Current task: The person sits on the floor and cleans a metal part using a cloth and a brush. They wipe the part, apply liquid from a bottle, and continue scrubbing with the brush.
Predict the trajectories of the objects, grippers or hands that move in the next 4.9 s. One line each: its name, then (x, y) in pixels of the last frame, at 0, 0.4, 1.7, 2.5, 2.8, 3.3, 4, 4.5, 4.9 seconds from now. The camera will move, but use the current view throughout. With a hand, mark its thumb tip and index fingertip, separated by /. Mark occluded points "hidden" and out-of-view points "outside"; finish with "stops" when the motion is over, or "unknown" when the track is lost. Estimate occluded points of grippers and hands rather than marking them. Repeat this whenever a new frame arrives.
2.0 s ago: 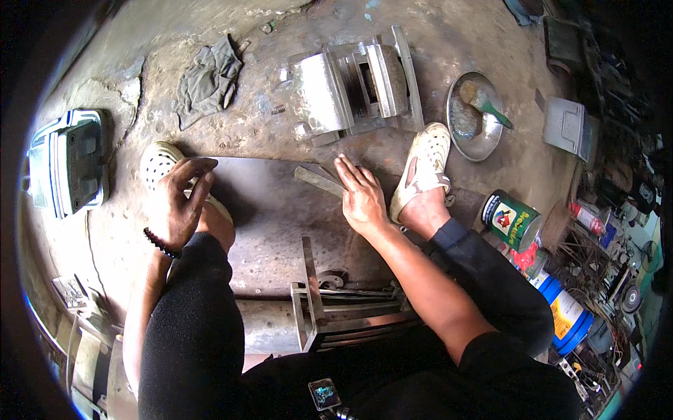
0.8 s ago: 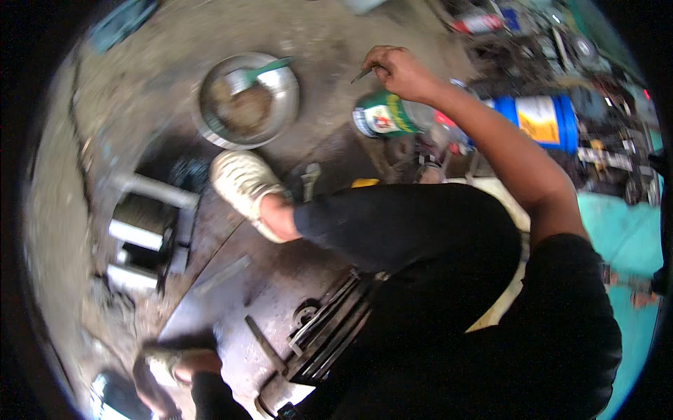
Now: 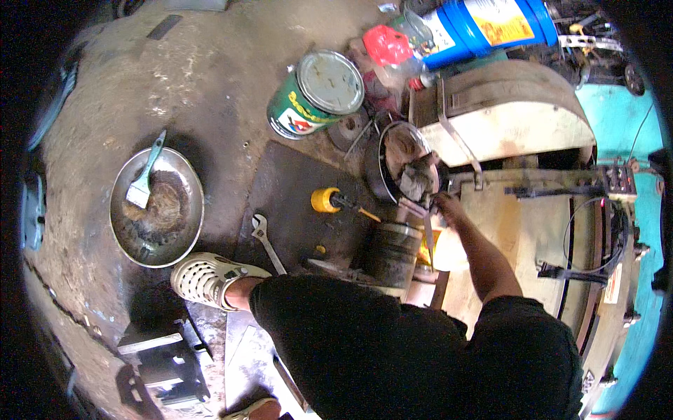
plastic jug with yellow label: (444, 250) (449, 249) (242, 157) (238, 168) (234, 172) (258, 133) (254, 111) (248, 126) (221, 191)
small cream bottle cap: hidden hidden (159, 123) (141, 206) (131, 212) (86, 229) (83, 275) (109, 255) (133, 181)
left hand: (133, 379)/(128, 367) (135, 373)/(129, 362) (115, 204)/(93, 140) (125, 185)/(144, 216) (145, 225)/(135, 186) (90, 225)/(93, 223) (86, 279)/(88, 272) (108, 259)/(111, 251) (142, 189)/(135, 180)
right hand: (433, 200)/(430, 197) (483, 254)/(487, 257) (181, 142)/(192, 111) (150, 211)/(153, 192) (149, 206)/(158, 186) (186, 200)/(191, 189) (196, 186)/(194, 178) (172, 183)/(175, 166) (166, 197)/(175, 178)

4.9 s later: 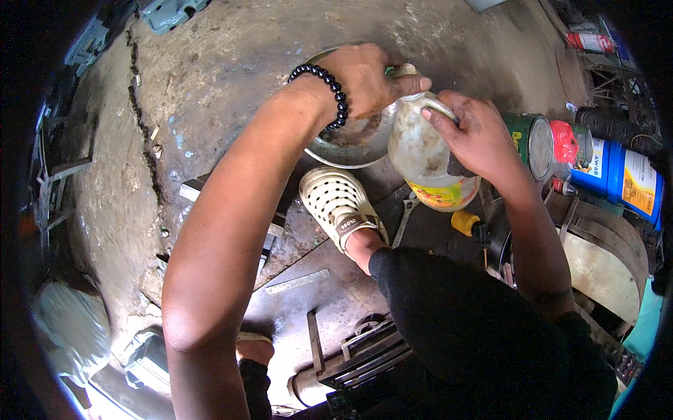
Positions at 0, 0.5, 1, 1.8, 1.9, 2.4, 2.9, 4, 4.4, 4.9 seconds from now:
small flat gray abrasive piece: hidden hidden hidden hidden hidden hidden (413, 117) (396, 123) (390, 116) (388, 127)
plastic jug with yellow label: (431, 150) (457, 139) (527, 203) (500, 314) (503, 314) hidden hidden hidden hidden hidden
left hand: (425, 90)/(394, 71) (491, 87)/(483, 53) (505, 190)/(548, 186) (147, 322)/(133, 298) (143, 332)/(124, 309) (155, 360)/(138, 345) (162, 365)/(149, 354) (166, 349)/(158, 335) (168, 341)/(159, 326) (171, 336)/(163, 321)
right hand: (428, 116)/(436, 110) (463, 143)/(476, 133) (535, 216)/(539, 198) (522, 314)/(517, 319) (513, 315)/(508, 319) (530, 290)/(521, 295) (407, 92)/(392, 96) (403, 110)/(402, 111) (403, 100)/(399, 99) (397, 132)/(401, 114)

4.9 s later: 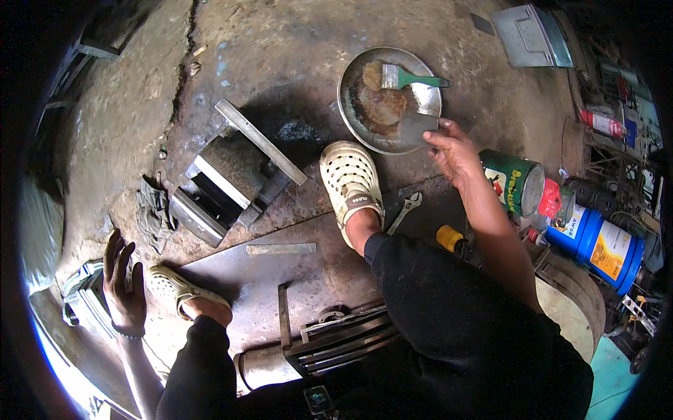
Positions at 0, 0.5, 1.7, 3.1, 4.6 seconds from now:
small flat gray abrasive piece: (419, 129) (464, 132) (437, 91) (273, 213) (278, 208)
left hand: (133, 265)/(131, 243) (140, 268)/(135, 248) (129, 279)/(121, 261) (146, 301)/(138, 286) (157, 315)/(150, 302)
right hand: (427, 135)/(433, 123) (473, 122)/(465, 112) (437, 92)/(433, 83) (283, 225)/(273, 194) (300, 218)/(276, 192)

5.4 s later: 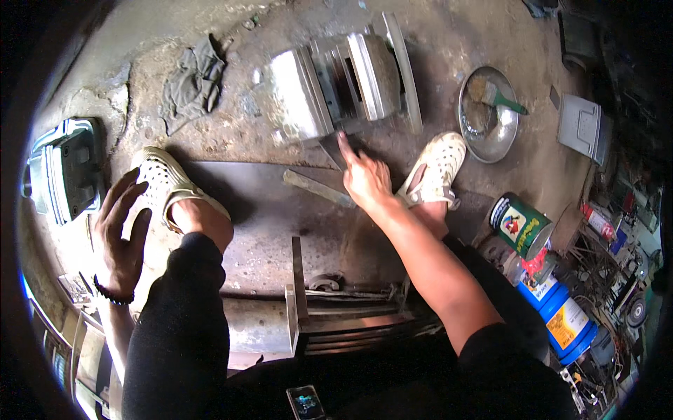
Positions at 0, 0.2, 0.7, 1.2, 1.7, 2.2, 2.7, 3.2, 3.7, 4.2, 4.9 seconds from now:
left hand: (134, 208)/(135, 182) (136, 207)/(137, 182) (138, 209)/(139, 182) (147, 211)/(149, 183) (159, 215)/(163, 186) (161, 214)/(165, 185) (166, 210)/(172, 188) (164, 214)/(170, 190) (165, 211)/(172, 188) (168, 208)/(175, 185) (171, 205)/(178, 185)

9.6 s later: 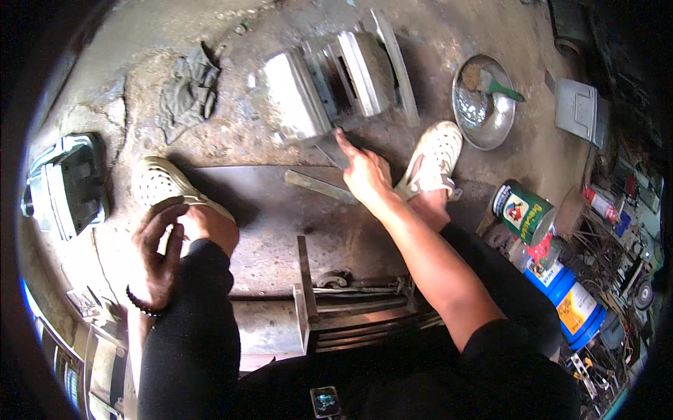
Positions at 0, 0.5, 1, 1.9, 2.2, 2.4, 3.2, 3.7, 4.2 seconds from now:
small flat gray abrasive piece: (333, 150) (335, 152) (340, 164) (340, 147) (332, 149) (334, 150) (332, 149) (332, 147) (329, 154)
right hand: (353, 168)/(338, 131) (353, 167)/(340, 134) (358, 173)/(346, 143) (351, 159)/(339, 122) (349, 160)/(338, 135) (349, 160)/(339, 132) (354, 160)/(339, 129) (348, 158)/(335, 126) (333, 173)/(331, 137)

